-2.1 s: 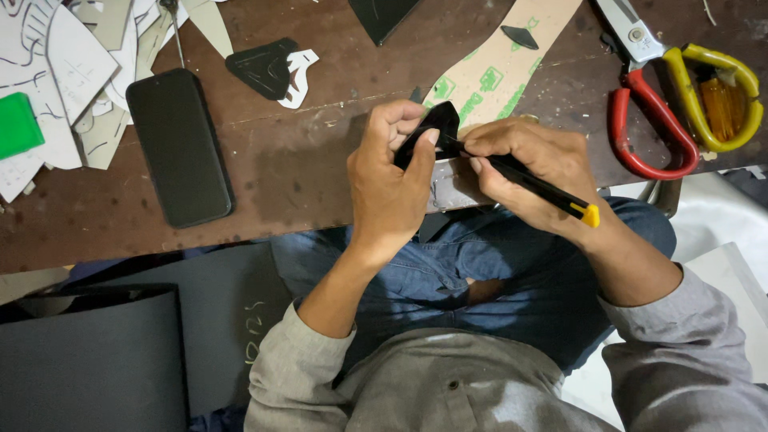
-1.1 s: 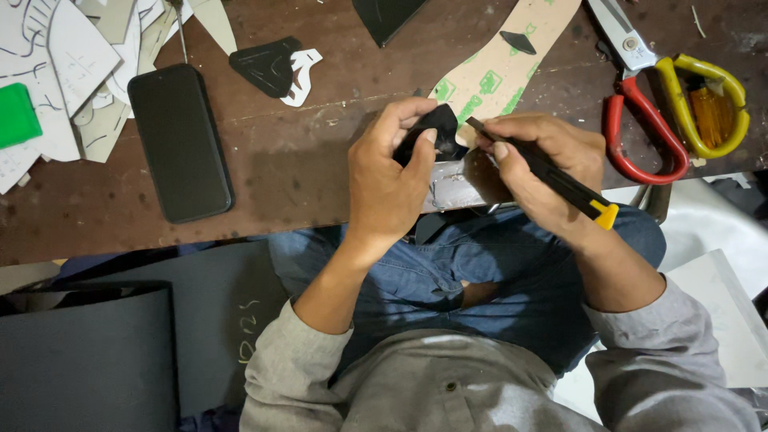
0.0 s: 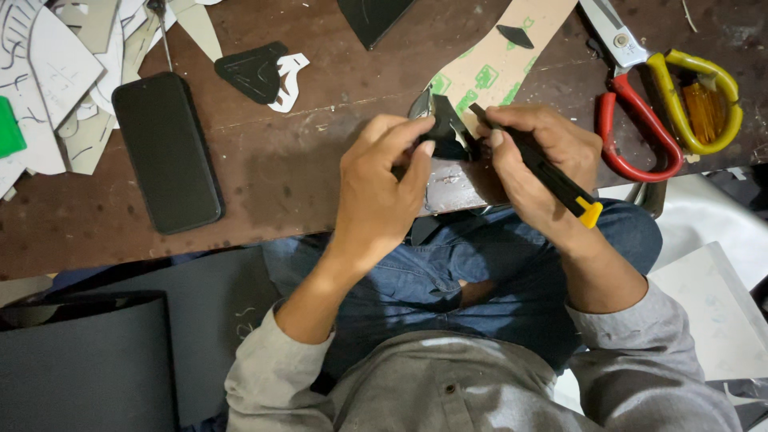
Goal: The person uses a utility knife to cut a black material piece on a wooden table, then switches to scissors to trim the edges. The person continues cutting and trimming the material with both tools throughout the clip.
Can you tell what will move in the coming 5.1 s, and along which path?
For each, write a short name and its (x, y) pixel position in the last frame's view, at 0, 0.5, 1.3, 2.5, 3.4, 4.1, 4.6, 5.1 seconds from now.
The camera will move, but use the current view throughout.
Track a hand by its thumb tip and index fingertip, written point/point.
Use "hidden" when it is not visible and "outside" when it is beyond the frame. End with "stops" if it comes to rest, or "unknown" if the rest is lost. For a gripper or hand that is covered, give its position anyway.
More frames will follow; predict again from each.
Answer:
black and yellow utility knife: (540, 166) (520, 176) (508, 164) (498, 171) (498, 176) (497, 182) (514, 157) (522, 156)
tan backing strip with green print: (494, 61) (494, 61) (494, 61) (494, 61) (494, 61) (494, 61) (472, 54) (460, 55)
left hand: (426, 142)/(434, 122) (432, 176)/(433, 137) (440, 163)/(424, 142) (438, 164)/(425, 142) (438, 166)/(423, 143) (441, 163)/(425, 140) (434, 153)/(434, 126) (435, 160)/(430, 132)
right hand: (496, 125)/(491, 114) (476, 143)/(472, 129) (460, 139)/(455, 131) (452, 141)/(448, 135) (454, 146)/(452, 141) (457, 148)/(454, 142) (461, 144)/(454, 133) (468, 143)/(468, 139)

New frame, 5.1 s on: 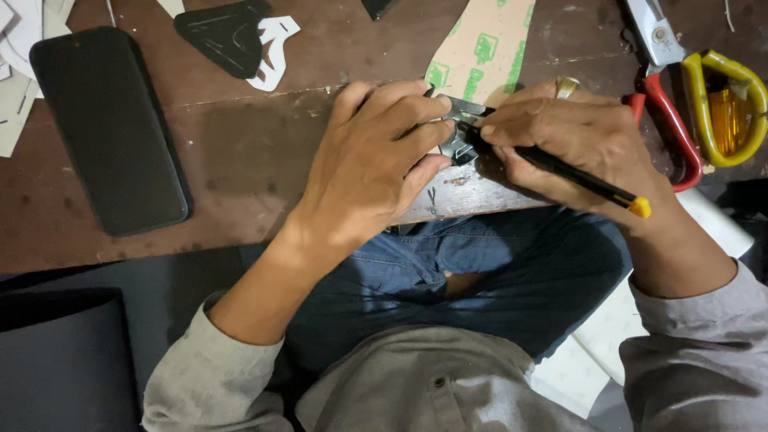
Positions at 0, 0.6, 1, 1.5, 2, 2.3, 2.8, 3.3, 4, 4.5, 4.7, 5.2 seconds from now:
black and yellow utility knife: (557, 168) (538, 194) (542, 195) (538, 203) (558, 177) (555, 167) (558, 166) (548, 183) (552, 189) (539, 205) (533, 208) (540, 207)
glossy black cutout piece: (462, 127) (461, 127) (466, 129) (466, 129) (467, 123) (462, 113) (465, 111) (468, 113) (469, 117) stops
tan backing strip with green print: (490, 38) (486, 39) (472, 44) (460, 47) (455, 46) (456, 46) (457, 43) (453, 48) (439, 58) (436, 59) (436, 59) (421, 62)
left hand: (446, 159)/(447, 129) (446, 159)/(447, 128) (453, 161)/(451, 130) (461, 159)/(450, 135) (463, 169)/(459, 104) (458, 170)/(452, 110) (447, 137)/(448, 112) (453, 137)/(450, 115) (455, 135)/(448, 134) (459, 134)/(444, 145) (451, 134)/(441, 149) (465, 151)/(458, 117)
right hand: (494, 148)/(493, 143) (485, 159)/(485, 151) (497, 157)/(491, 150) (493, 160)/(491, 155) (502, 155)/(495, 145) (493, 146)/(488, 135) (497, 148)/(494, 135) (496, 151)/(490, 141) (502, 161)/(496, 153) (493, 166)/(492, 155) stops

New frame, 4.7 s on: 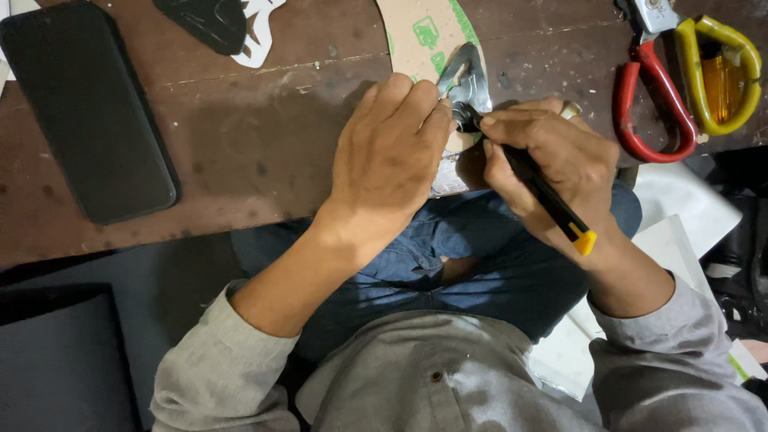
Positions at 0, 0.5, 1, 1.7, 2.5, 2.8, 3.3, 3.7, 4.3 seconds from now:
black and yellow utility knife: (530, 179) (538, 177) (533, 186) (531, 193) (531, 202) (534, 200) (543, 173) (544, 169) (541, 180)
tan backing strip with green print: (427, 28) (411, 33) stops
left hand: (445, 106)/(435, 123) (458, 126)/(451, 90) (454, 122)/(449, 91) (455, 118)/(449, 97) (454, 122)/(452, 89) (455, 126)/(453, 93) stops
right hand: (487, 137)/(486, 130) (486, 140)/(486, 130) (488, 142)/(486, 137) (490, 149)/(488, 145) (488, 154)/(488, 151) (489, 158)/(489, 150) (494, 141)/(489, 128) (495, 139)/(490, 126) (490, 141)/(490, 133)

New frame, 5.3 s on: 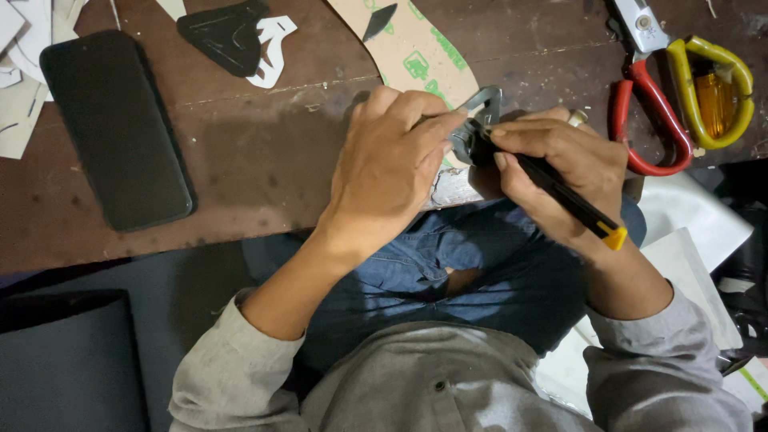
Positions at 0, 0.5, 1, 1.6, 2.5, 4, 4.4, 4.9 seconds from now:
black and yellow utility knife: (548, 184) (536, 187) (536, 183) (532, 182) (532, 184) (537, 182) (536, 183) (532, 185)
glossy black cutout piece: (469, 125) (464, 122) (463, 121) (462, 122) (467, 122) (450, 140) stops
tan backing strip with green print: (413, 54) (413, 54) (413, 54) (413, 54) (413, 54) (450, 45) stops
left hand: (444, 144)/(466, 114) (442, 130)/(438, 111) (454, 151)/(442, 110) (453, 153)/(443, 110) (456, 149)/(454, 114) (451, 176)/(452, 110) (452, 176)/(453, 109) (431, 129)/(454, 104)
right hand: (497, 150)/(495, 140) (487, 159)/(482, 150) (483, 151)/(481, 142) (480, 155)/(474, 140) (483, 157)/(479, 144) (486, 153)/(481, 144) (484, 155)/(480, 146) (478, 157)/(474, 148)

